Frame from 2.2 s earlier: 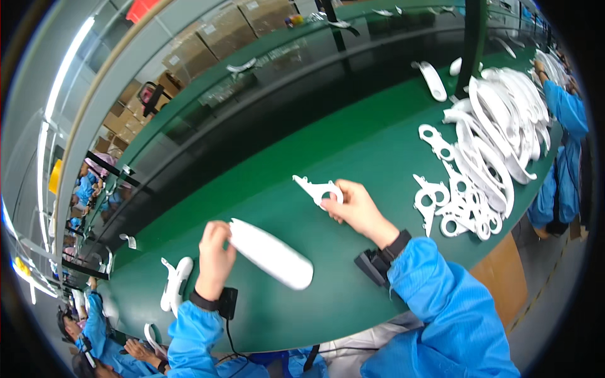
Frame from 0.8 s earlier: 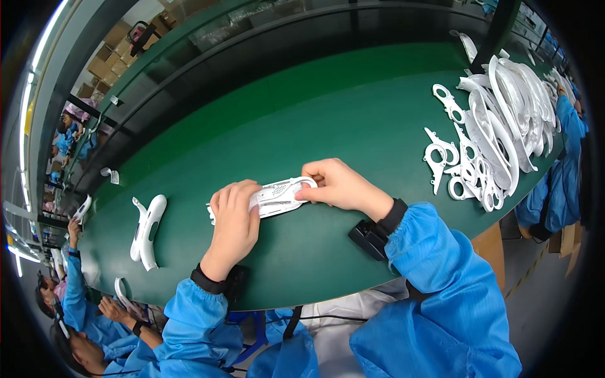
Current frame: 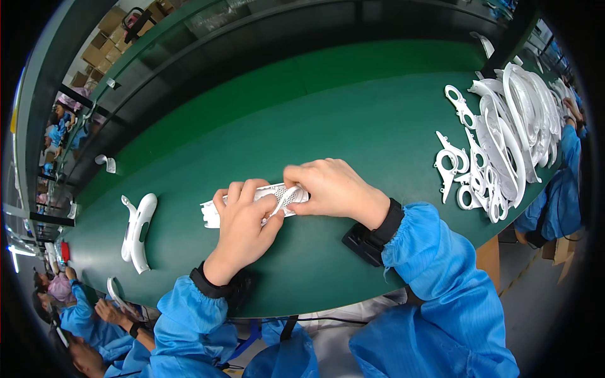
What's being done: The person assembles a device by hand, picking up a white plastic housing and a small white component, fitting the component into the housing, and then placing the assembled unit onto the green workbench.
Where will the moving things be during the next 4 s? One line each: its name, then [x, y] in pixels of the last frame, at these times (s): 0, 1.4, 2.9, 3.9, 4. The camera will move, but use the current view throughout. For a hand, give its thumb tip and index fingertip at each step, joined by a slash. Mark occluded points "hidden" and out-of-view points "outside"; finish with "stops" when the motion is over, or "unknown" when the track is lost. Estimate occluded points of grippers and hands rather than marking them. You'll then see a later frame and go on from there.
white curved plastic housing: [257, 203] [401, 51] stops
white curved plastic housing: [109, 163] [109, 163] [147, 134] [250, 208] [251, 209]
small white ring component: [446, 170] hidden [317, 175] [310, 137] [314, 139]
left hand: [278, 215]/[267, 216] [225, 183]/[225, 182] [162, 146]/[150, 132] [211, 233]/[204, 231] [213, 235]/[208, 230]
right hand: [293, 206]/[293, 184] [321, 117]/[328, 94] [315, 154]/[321, 160] [305, 120]/[304, 120] [311, 120]/[310, 119]

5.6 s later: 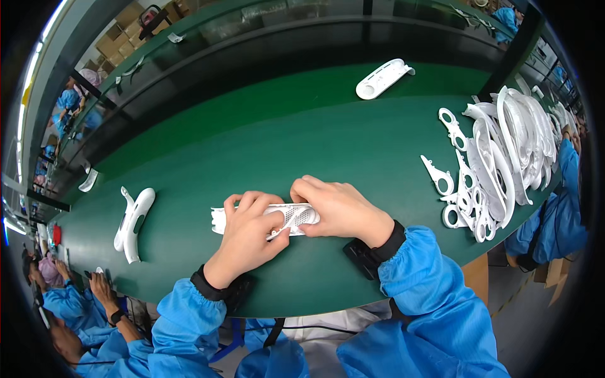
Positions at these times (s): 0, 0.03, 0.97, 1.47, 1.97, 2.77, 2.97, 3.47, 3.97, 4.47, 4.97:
white curved plastic housing: [267, 219] [267, 220] [237, 136] [263, 24] stops
white curved plastic housing: [89, 180] [89, 180] [89, 180] [89, 180] [89, 180] [89, 180] [89, 180] [89, 180] [89, 180] [105, 159] [116, 191]
small white ring component: [439, 178] [439, 178] [439, 178] [410, 167] [376, 155] [333, 159] [338, 156] [338, 159] [344, 151] [347, 146] [342, 149]
left hand: [284, 231]/[276, 229] [284, 232]/[277, 229] [231, 182]/[226, 174] [231, 185]/[229, 182] [220, 193]/[217, 193] [238, 185]/[236, 182] [242, 184]/[241, 181] [243, 182]/[243, 179] [161, 126]/[148, 127] [145, 141]/[147, 150] [195, 165]/[194, 157]
right hand: [304, 226]/[303, 204] [303, 226]/[302, 204] [343, 145]/[345, 150] [402, 142]/[408, 125] [389, 149]/[381, 149] [351, 167]/[342, 157] [357, 164]/[349, 155] [355, 164]/[350, 157] [355, 161]/[353, 152] [358, 157]/[358, 145] [355, 145]/[354, 138]

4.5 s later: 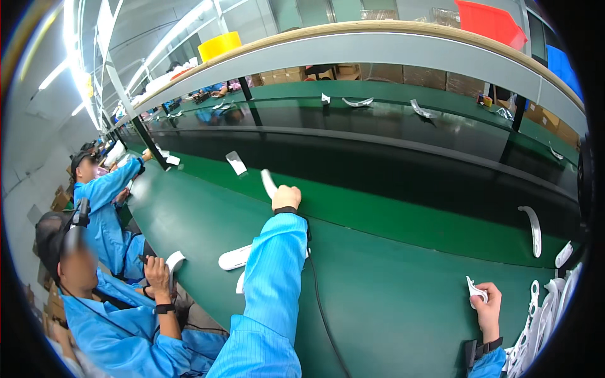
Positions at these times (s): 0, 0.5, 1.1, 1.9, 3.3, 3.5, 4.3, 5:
white curved plastic housing: [269, 184] [345, 311] [415, 349] [438, 342] [465, 335] [482, 269] [546, 261] [546, 261]
white curved plastic housing: [235, 163] [235, 163] [235, 163] [235, 163] [235, 163] [235, 163] [289, 170] [368, 197]
small white ring component: [476, 292] [468, 293] [430, 317] [434, 337] hidden hidden hidden hidden
left hand: [295, 184]/[290, 191] [360, 251]/[364, 244] [354, 320]/[368, 314] [406, 341]/[403, 337] [415, 308]/[421, 296] [380, 268]/[380, 265] [303, 181]/[300, 172] [358, 207]/[358, 191]
right hand: [471, 299]/[475, 290] [470, 288]/[473, 282] [422, 309]/[422, 303] [416, 339]/[413, 332] [437, 315]/[440, 312] [477, 275]/[479, 272] [456, 269]/[454, 269] [456, 268]/[452, 267]

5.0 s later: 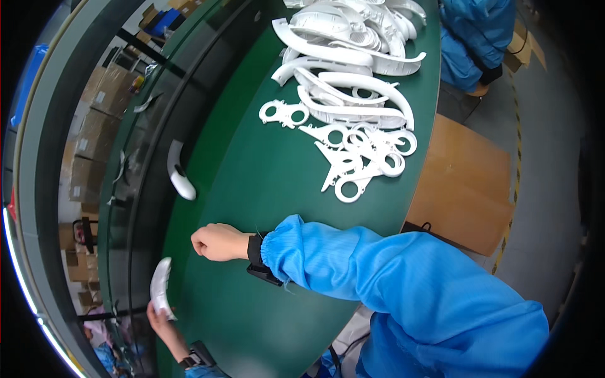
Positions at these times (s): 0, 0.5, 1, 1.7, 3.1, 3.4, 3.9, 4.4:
white curved plastic housing: [161, 286] [243, 298] [266, 287] [271, 293] [237, 223] [182, 223] stops
small white ring component: hidden hidden [367, 180] [274, 288] hidden hidden hidden hidden
left hand: [161, 309]/[153, 299] [230, 336]/[217, 313] [269, 309]/[245, 292] [272, 303]/[267, 306] [213, 312]/[202, 308] [223, 310]/[224, 307] [228, 309]/[228, 307] [230, 292]/[230, 291]
right hand: [206, 248]/[204, 252] [382, 187]/[379, 151] [368, 181]/[374, 176] [279, 286]/[280, 273] [241, 242]/[247, 235] [202, 255]/[195, 235] [236, 281]/[236, 272] [399, 143]/[388, 120]

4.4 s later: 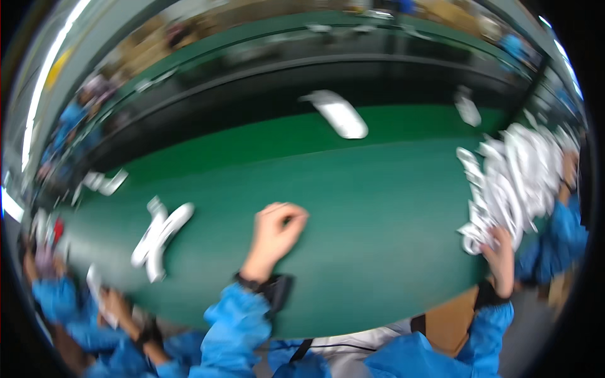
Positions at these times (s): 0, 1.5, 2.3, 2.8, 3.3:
small white ring component: hidden [363, 219] [367, 202] [355, 207] [357, 205]
left hand: [302, 217]/[301, 217] [302, 218]/[301, 219] [299, 221]/[300, 222] [298, 219]/[298, 221] [190, 141]/[179, 136]
right hand: [484, 249]/[493, 233] [359, 214]/[363, 223] [372, 199]/[374, 198] [358, 210]/[365, 208] [360, 201]/[365, 200]

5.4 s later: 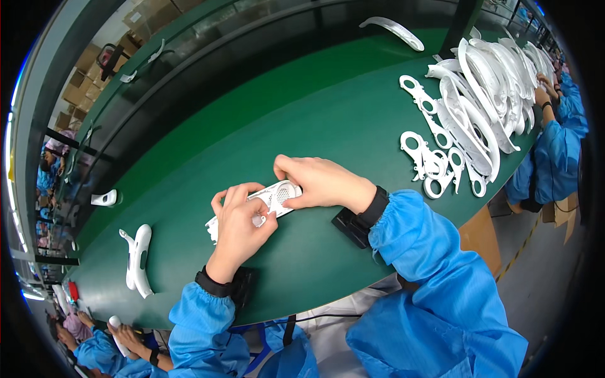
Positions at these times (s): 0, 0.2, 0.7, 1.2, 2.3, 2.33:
white curved plastic housing: [255, 208] [254, 195] [226, 235] [240, 55] stops
left hand: [271, 214]/[261, 216] [271, 209]/[262, 200] [283, 200]/[274, 181] [242, 189]/[236, 182] [234, 194]/[234, 194] [234, 194]/[234, 194]
right hand: [288, 202]/[286, 181] [286, 199]/[280, 176] [285, 194]/[293, 184] [311, 96]/[315, 92] [368, 118]/[365, 109] [362, 113]/[359, 103]

